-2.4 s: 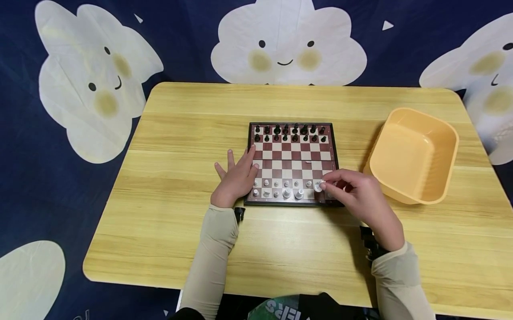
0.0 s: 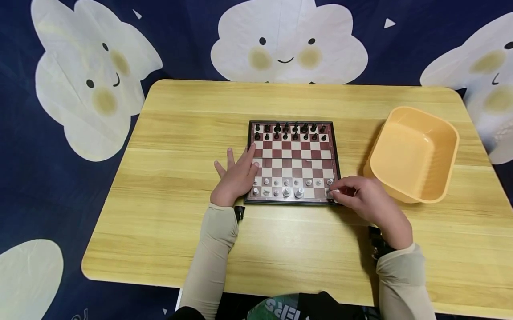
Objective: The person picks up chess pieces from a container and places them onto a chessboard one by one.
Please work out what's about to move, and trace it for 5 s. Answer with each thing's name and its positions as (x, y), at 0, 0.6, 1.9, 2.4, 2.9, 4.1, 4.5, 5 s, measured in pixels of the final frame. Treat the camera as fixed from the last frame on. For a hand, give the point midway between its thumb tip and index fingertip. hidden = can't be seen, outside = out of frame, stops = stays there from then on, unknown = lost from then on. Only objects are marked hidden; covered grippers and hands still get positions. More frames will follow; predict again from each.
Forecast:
small white chess piece: (329, 193) (310, 193) stops
yellow plastic container: (414, 155) (414, 155) (414, 155) (414, 155) (412, 154) (397, 160) stops
right hand: (330, 193) (311, 194) (337, 189) (332, 193) (429, 159) unknown

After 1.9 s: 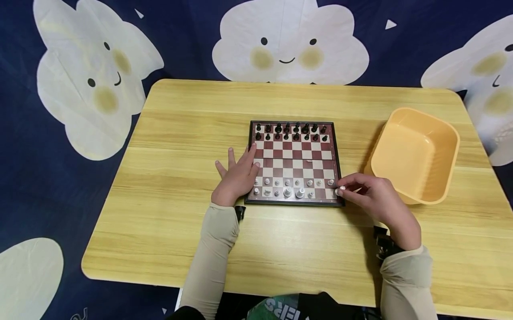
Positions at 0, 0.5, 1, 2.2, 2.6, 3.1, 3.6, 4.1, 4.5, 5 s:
yellow plastic container: (414, 156) (414, 156) (413, 155) (398, 161) stops
white chess knight: hidden hidden hidden hidden hidden (378, 158) (330, 181) (325, 187) (322, 193) (321, 193)
right hand: (338, 190) (332, 194) (429, 160) unknown

